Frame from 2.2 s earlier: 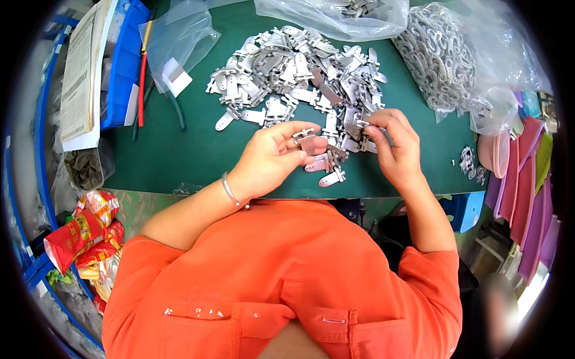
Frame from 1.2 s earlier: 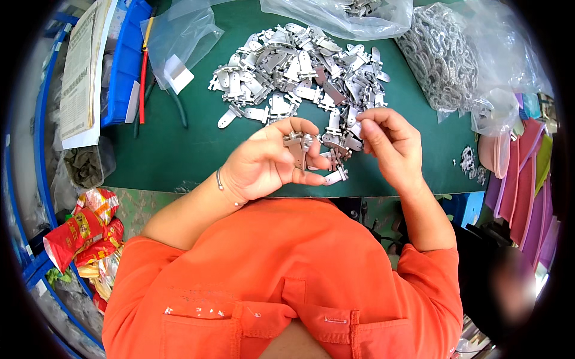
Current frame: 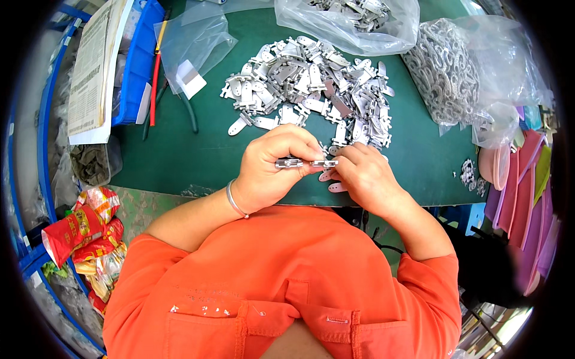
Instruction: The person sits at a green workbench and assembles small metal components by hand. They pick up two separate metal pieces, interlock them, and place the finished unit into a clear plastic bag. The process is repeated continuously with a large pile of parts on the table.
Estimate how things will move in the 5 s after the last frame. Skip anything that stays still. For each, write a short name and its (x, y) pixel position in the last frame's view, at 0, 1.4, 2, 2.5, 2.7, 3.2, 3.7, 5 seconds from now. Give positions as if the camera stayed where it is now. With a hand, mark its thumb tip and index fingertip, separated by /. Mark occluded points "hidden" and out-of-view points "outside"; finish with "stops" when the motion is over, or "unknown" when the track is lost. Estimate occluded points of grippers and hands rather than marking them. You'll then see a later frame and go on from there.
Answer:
silver metal hinged clip: (288, 163) (292, 164) (296, 151) (299, 172) (292, 149) hidden hidden hidden
silver metal hinged clip: hidden hidden (334, 144) (330, 172) (324, 152) hidden hidden hidden
silver metal hinged clip: hidden hidden hidden hidden hidden (346, 152) (346, 140) (337, 153)
left hand: (319, 167)/(316, 160) (320, 173)/(323, 158) (323, 163)/(321, 148) (321, 175)/(321, 166) (321, 162)/(317, 150) outside (338, 146)/(342, 140) (323, 154)/(325, 150)
right hand: (338, 184)/(338, 170) (346, 176)/(343, 171) (353, 142)/(346, 136) (341, 168)/(337, 154) (340, 176)/(343, 167) (365, 153)/(364, 147) (375, 154)/(376, 147) (343, 162)/(342, 142)

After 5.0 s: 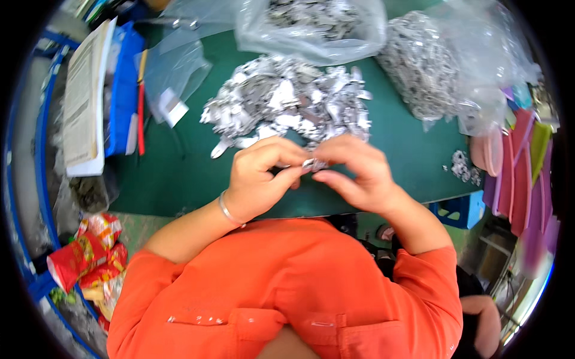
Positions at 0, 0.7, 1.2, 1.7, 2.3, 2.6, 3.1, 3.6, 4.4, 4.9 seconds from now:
silver metal hinged clip: hidden hidden hidden (314, 158) (313, 166) (289, 144) (278, 173) (259, 160) (275, 174) (264, 159)
silver metal hinged clip: hidden hidden hidden hidden (348, 132) (335, 151) (319, 164) (291, 155) hidden hidden
silver metal hinged clip: hidden hidden hidden hidden hidden hidden hidden (329, 145) (313, 164) hidden
left hand: (301, 167)/(302, 163) (291, 169)/(289, 165) (288, 150)/(291, 145) (310, 169)/(310, 157) (302, 169)/(306, 162) (291, 155)/(287, 125) (310, 177)/(306, 168) (285, 166)/(285, 152) (301, 172)/(300, 165) (259, 154)/(268, 147)
right hand: (320, 172)/(316, 154) (497, 111)/(498, 104) (363, 145)/(362, 137) (329, 174)/(328, 169) (356, 139)/(356, 125) (343, 155)/(336, 143) (324, 170)/(323, 162) (326, 151)/(332, 136) (316, 168)/(321, 150) (334, 154)/(330, 151)

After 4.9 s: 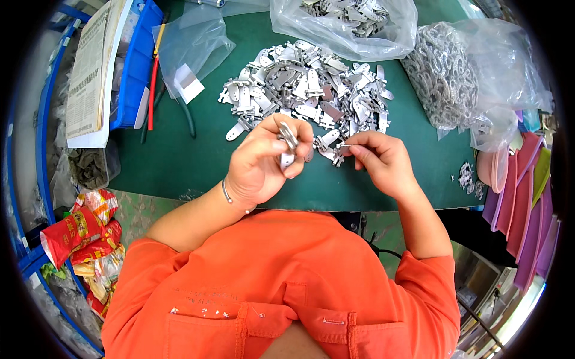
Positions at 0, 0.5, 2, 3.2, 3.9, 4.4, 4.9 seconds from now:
silver metal hinged clip: (287, 146) (301, 151) (293, 158) hidden hidden hidden hidden
silver metal hinged clip: (345, 148) (333, 153) hidden hidden hidden hidden hidden
silver metal hinged clip: hidden hidden hidden (342, 137) (332, 151) (275, 133) (302, 167)
left hand: (282, 140)/(292, 135) (323, 161)/(318, 157) (312, 161)/(315, 152) (327, 126)/(315, 130) (321, 153)/(323, 146) (303, 144)/(300, 132) (318, 170)/(317, 162)
right hand: (351, 150)/(347, 147) (336, 167)/(342, 164) (334, 158)/(330, 123) (341, 140)/(352, 136) (335, 165)/(339, 153) (344, 156)/(349, 149) (333, 170)/(330, 159)

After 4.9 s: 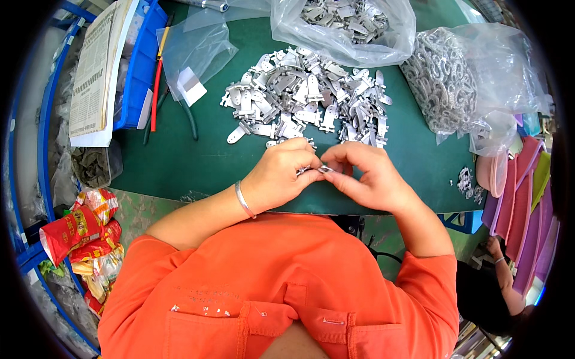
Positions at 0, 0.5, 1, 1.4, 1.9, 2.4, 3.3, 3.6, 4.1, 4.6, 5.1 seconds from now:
silver metal hinged clip: (302, 171) (287, 162) (282, 141) (291, 159) (270, 153) (283, 153) (286, 152) (286, 107) hidden hidden hidden
silver metal hinged clip: (326, 169) (318, 159) hidden hidden hidden hidden hidden hidden hidden hidden hidden
silver metal hinged clip: hidden hidden (337, 139) (320, 154) hidden hidden hidden hidden hidden hidden hidden
silver metal hinged clip: hidden hidden hidden hidden (316, 126) (309, 149) hidden hidden hidden hidden hidden
silver metal hinged clip: hidden hidden hidden hidden hidden hidden (320, 157) (307, 114) hidden hidden hidden
silver metal hinged clip: hidden hidden hidden hidden hidden hidden hidden (314, 149) (328, 135) (323, 144) (235, 125)
left hand: (318, 174)/(317, 166) (315, 162)/(310, 158) (306, 150)/(302, 140) (315, 159)/(309, 153) (273, 124)/(285, 119) (309, 157)/(305, 151) (311, 163)/(311, 145) (295, 101)/(304, 112) (322, 6)/(326, 12) (309, 145)/(308, 138) (265, 126)/(258, 120)
right hand: (332, 174)/(329, 163) (335, 135)/(330, 126) (342, 126)/(337, 123) (326, 132)/(327, 122) (332, 129)/(332, 122) (316, 151)/(322, 137) (327, 157)/(331, 138) (317, 154)/(327, 140) (328, 146)/(331, 126) (332, 144)/(339, 120) (300, 144)/(305, 137)

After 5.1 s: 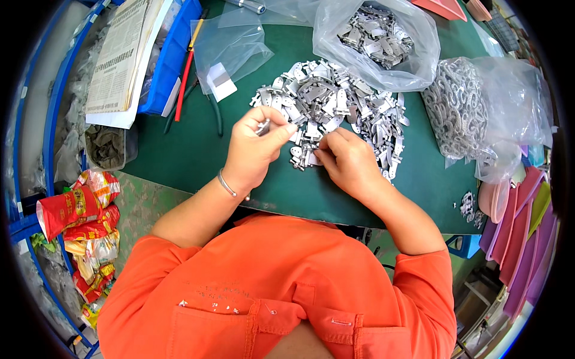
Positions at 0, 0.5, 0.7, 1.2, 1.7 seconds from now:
silver metal hinged clip: (262, 127) (285, 149) (288, 158) (280, 154) (300, 160)
silver metal hinged clip: hidden (313, 160) (317, 159) (326, 156) (329, 157)
left hand: (292, 132)/(286, 125) (307, 148)/(311, 143) (309, 153)/(314, 145) (299, 153)/(308, 145) (326, 169)/(316, 164)
right hand: (320, 153)/(326, 147) (329, 163)/(331, 153) (315, 171)/(316, 155) (333, 163)/(331, 155) (332, 170)/(329, 154)

